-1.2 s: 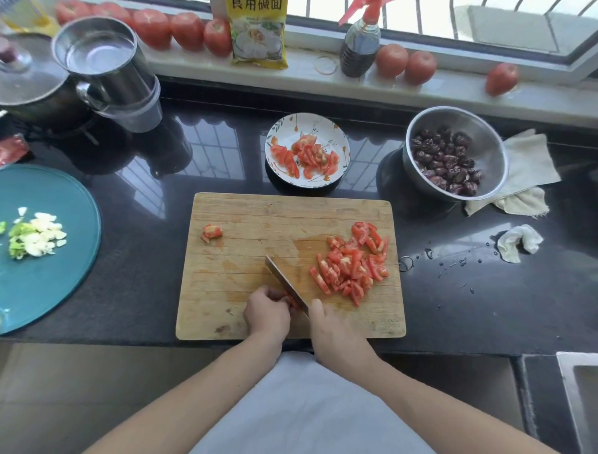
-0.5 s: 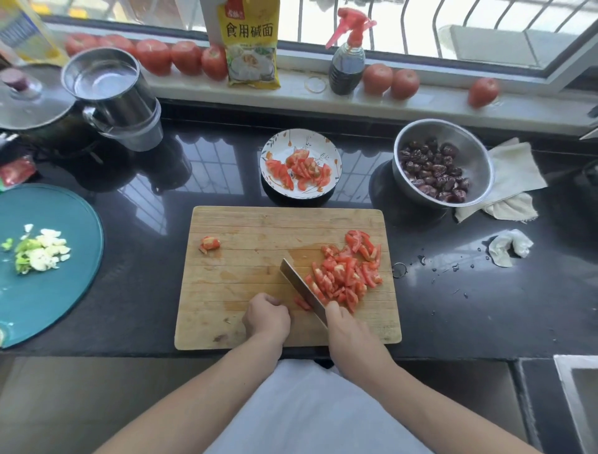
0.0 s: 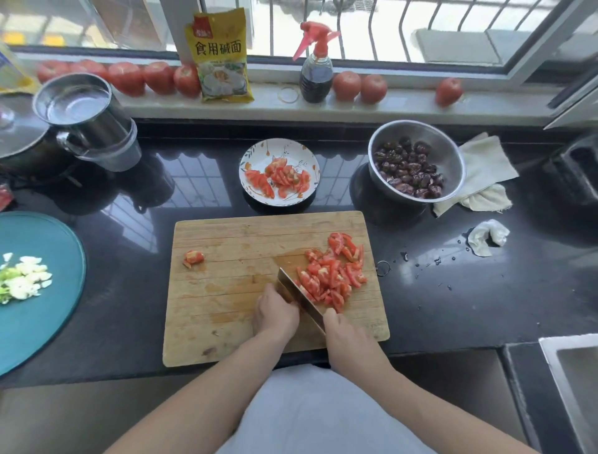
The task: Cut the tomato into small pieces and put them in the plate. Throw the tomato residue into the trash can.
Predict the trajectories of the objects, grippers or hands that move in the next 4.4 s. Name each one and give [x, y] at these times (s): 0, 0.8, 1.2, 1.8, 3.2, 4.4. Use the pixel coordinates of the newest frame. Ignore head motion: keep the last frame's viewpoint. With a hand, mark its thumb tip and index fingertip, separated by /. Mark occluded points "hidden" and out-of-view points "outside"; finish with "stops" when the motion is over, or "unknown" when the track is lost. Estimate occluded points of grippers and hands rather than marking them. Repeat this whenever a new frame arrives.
steel cleaver with wooden handle: [306, 303] [407, 282] [374, 284] [371, 300] [320, 181] [346, 297]
pile of chopped tomato: [333, 271] [332, 270] [340, 264] [340, 261] [271, 173] [274, 175]
small handful of chopped tomato: hidden hidden hidden hidden [320, 233] [333, 269]
left hand: [296, 297]/[285, 294] [311, 284]/[293, 267] [345, 263]/[323, 243] [364, 267]/[357, 256] [293, 149]/[289, 148] [336, 261]/[335, 253]
right hand: [343, 335]/[331, 330] [415, 289]/[410, 288] [381, 293]/[377, 295] [373, 325]/[364, 317] [328, 189]/[321, 183] [341, 303]/[337, 307]

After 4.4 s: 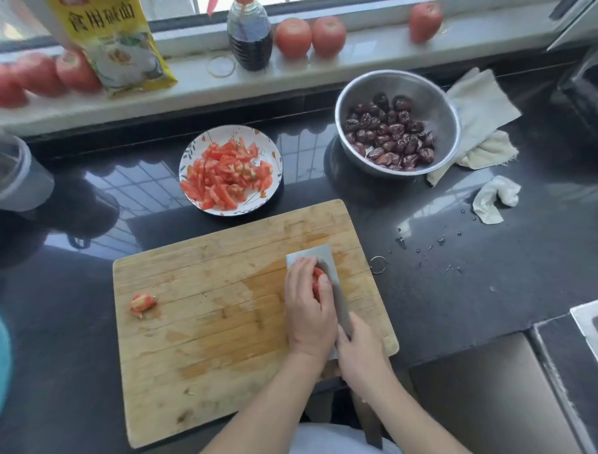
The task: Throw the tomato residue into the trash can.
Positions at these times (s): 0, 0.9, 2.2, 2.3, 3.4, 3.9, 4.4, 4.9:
steel cleaver with wooden handle: [338, 314] [296, 164] [168, 343] [163, 346] outside outside outside [291, 319]
small handful of chopped tomato: [317, 282] [244, 175] hidden hidden hidden hidden hidden hidden
tomato core scrap: [143, 303] hidden [147, 308] [149, 312] outside hidden hidden hidden
left hand: [318, 275]/[316, 261] [249, 154]/[249, 159] [136, 310]/[148, 303] [139, 314]/[148, 306] outside outside outside [192, 442]/[196, 410]
right hand: [334, 323]/[330, 329] [313, 178]/[305, 171] [169, 349]/[178, 348] [165, 353]/[172, 351] outside outside outside [346, 358]/[302, 347]

